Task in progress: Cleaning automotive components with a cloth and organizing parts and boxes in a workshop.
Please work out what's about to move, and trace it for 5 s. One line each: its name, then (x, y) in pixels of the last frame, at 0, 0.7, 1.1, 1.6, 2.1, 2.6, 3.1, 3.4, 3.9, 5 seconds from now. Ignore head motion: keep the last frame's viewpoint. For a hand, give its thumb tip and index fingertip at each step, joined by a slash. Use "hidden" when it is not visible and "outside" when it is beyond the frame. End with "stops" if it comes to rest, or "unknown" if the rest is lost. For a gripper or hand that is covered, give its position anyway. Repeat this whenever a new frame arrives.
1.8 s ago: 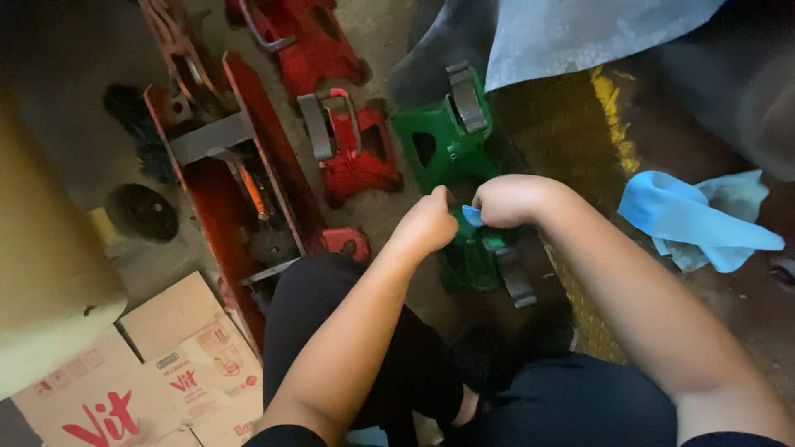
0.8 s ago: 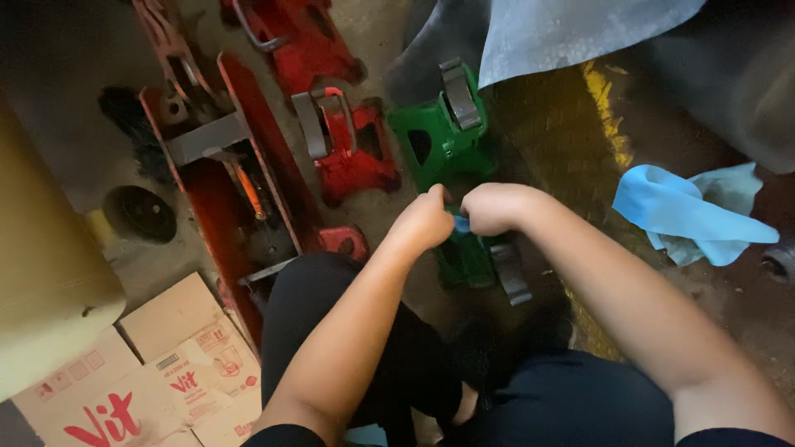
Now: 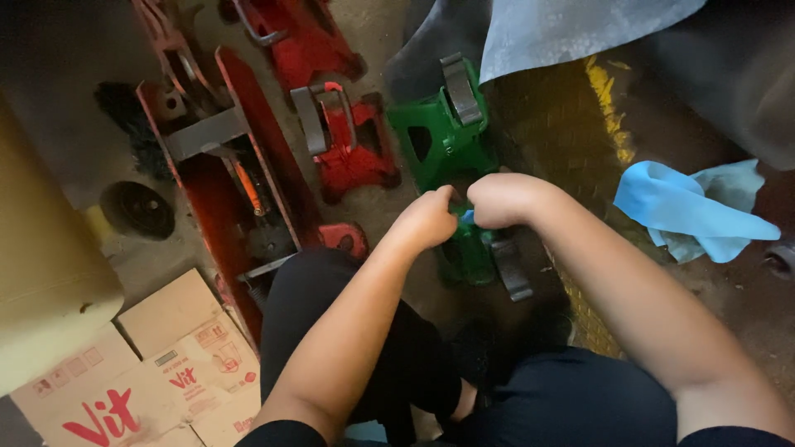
small stained blue cloth: (468, 217) (465, 220) (462, 218) (463, 218) (465, 221) (464, 216) (466, 220) (473, 221) (489, 230) (538, 249)
left hand: (450, 214)/(452, 200) (449, 215)/(456, 200) (447, 212)/(455, 200) (447, 211)/(451, 197) (449, 212)/(453, 201) (447, 206)/(451, 187) (450, 210)/(456, 198) (451, 210)/(457, 197) (453, 207)/(458, 197) (493, 193)/(477, 191)
right hand: (491, 219)/(492, 218) (487, 222)/(478, 225) (482, 222)/(483, 223) (487, 226)/(486, 229) (488, 221)/(490, 222) (487, 219)/(487, 221) (491, 226)/(492, 227) (502, 231)/(490, 234) (516, 237)/(501, 234) (544, 245)/(532, 247)

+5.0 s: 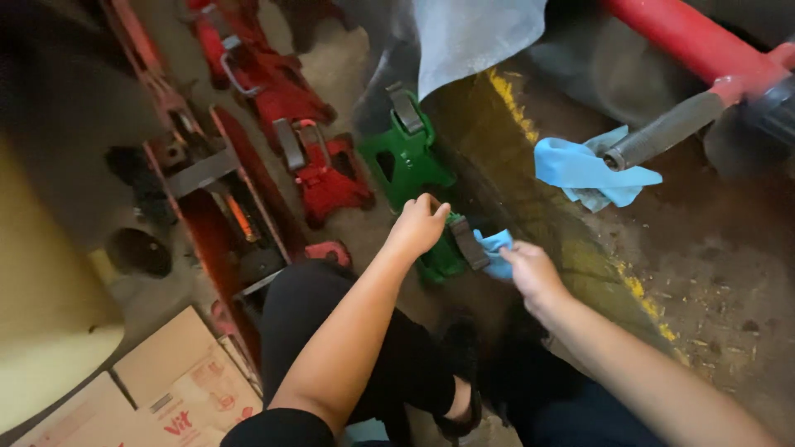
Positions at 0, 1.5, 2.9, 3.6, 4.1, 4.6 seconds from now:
small stained blue cloth: (496, 252) (207, 393) (250, 382) (276, 353) (271, 356) (267, 350)
flattened Vit cardboard boxes: (149, 400) outside outside outside outside outside
left hand: (448, 206)/(436, 208) outside outside outside (197, 405)/(190, 392) (200, 438)/(197, 412)
right hand: (500, 249)/(491, 252) (205, 381)/(206, 389) (213, 392)/(210, 384) (256, 359)/(258, 354) (253, 365)/(262, 361) (226, 322)/(227, 343)

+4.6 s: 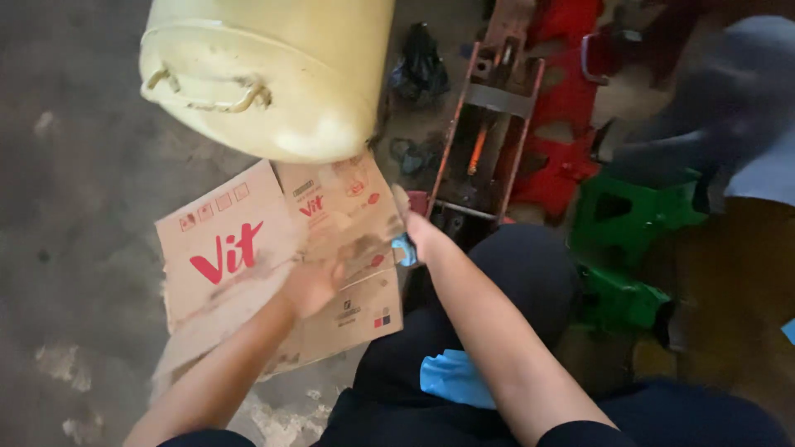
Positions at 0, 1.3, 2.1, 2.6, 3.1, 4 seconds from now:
small stained blue cloth: (404, 251) hidden hidden hidden (613, 227) outside
flattened Vit cardboard boxes: (280, 267) (373, 275) (598, 154) (610, 91) (671, 92) (677, 71)
left hand: (339, 270)/(344, 249) (223, 373)/(232, 385) (350, 145)/(338, 150) outside (531, 38)/(503, 30) (581, 267)/(604, 248)
right hand: (397, 205)/(381, 220) (485, 229)/(472, 224) unknown

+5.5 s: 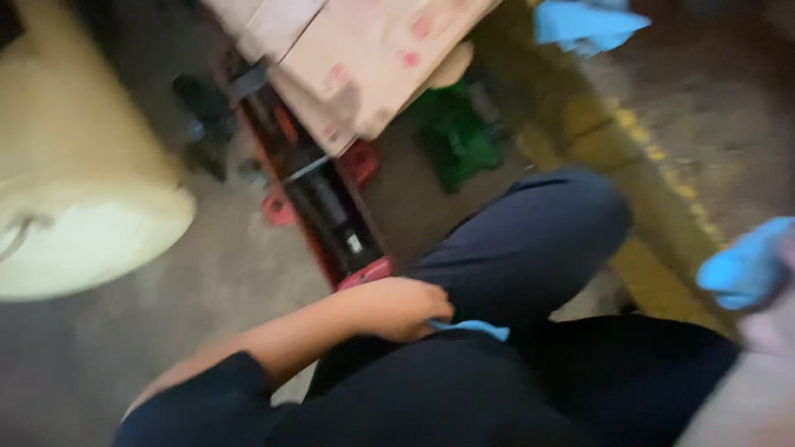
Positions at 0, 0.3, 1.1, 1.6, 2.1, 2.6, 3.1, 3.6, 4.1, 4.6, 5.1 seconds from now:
small stained blue cloth: hidden (689, 259) (702, 239) (689, 218) (706, 217) (708, 227) (688, 232) (680, 243) (699, 236) (729, 216) (685, 229)
clean blue cloth: (467, 329) (436, 323) (437, 259) (454, 253) (479, 219) (470, 218) (467, 206) (477, 199) (486, 206) (523, 188) (523, 188)
left hand: (428, 333)/(438, 322) (425, 314)/(428, 309) (488, 218)/(500, 205) (525, 218)/(554, 194) (541, 192)/(541, 182) (496, 203)/(511, 172) (500, 175)/(515, 139) (537, 224)/(568, 169) (532, 217)/(569, 157) (622, 222)/(653, 186) (635, 195)/(660, 173)

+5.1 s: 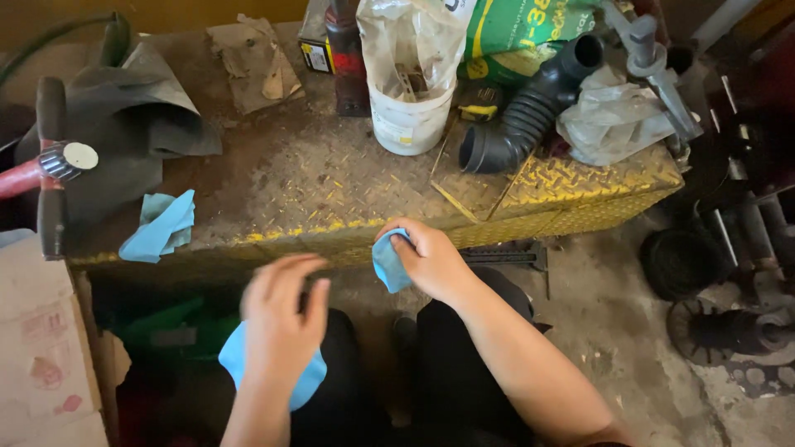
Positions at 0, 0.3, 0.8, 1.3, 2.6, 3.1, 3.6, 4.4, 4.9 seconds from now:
small stained blue cloth: (391, 260) (391, 256) (409, 253) (413, 252) (503, 268) (506, 270) (517, 279) (510, 163) (441, 183)
clean blue cloth: (271, 365) (283, 347) (226, 320) (322, 267) hidden hidden hidden (280, 376) (280, 376)
black toothed jack stand bar: (507, 256) (507, 256) (507, 256) (507, 256) (507, 256) (511, 195) (501, 204) (508, 133) (386, 178)
left hand: (331, 290)/(326, 269) (321, 344)/(278, 307) (222, 307)/(213, 303) (298, 242)/(323, 239) unknown
right hand: (392, 242)/(382, 242) (390, 239)/(383, 237) (411, 233)/(404, 226) (439, 238)/(428, 232) (504, 284)/(505, 266) (515, 269)/(514, 256) (522, 291)/(529, 273) (499, 169)/(489, 133) (440, 190)/(428, 171)

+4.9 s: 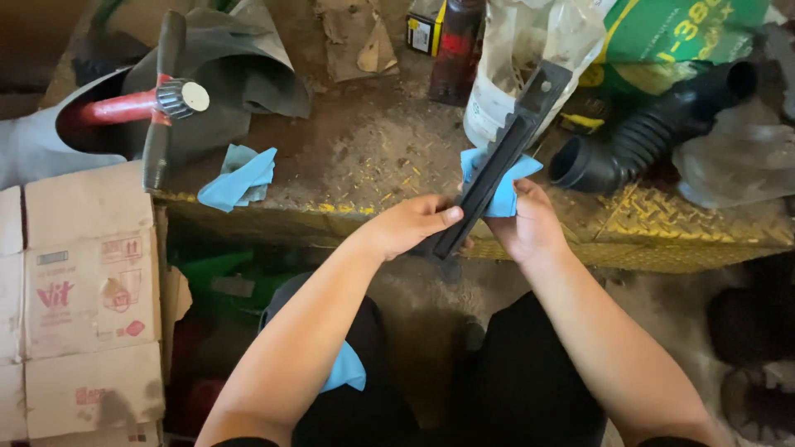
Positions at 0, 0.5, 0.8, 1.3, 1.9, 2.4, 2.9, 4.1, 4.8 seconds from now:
small stained blue cloth: (499, 180) (486, 183) (504, 163) (502, 171) (547, 113) (479, 166) (488, 168) (446, 185) (443, 195)
black toothed jack stand bar: (494, 164) (476, 146) (490, 151) (490, 157) (489, 162) (460, 159) (460, 168) (433, 148) (438, 164)
left hand: (460, 210)/(468, 222) (464, 207)/(445, 214) (473, 220)/(444, 211) (472, 227)/(447, 212) (462, 239)/(439, 218) (450, 230)/(427, 218) (442, 233)/(419, 218) (426, 218)/(394, 210) (423, 224)/(390, 218)
right hand: (497, 188)/(486, 166) (484, 191)/(479, 184) (501, 173)/(497, 160) (493, 179)/(486, 162) (522, 115)/(522, 103) (474, 174)/(473, 162) (475, 166)/(472, 154) (440, 191)/(437, 183) (446, 197)/(442, 193)

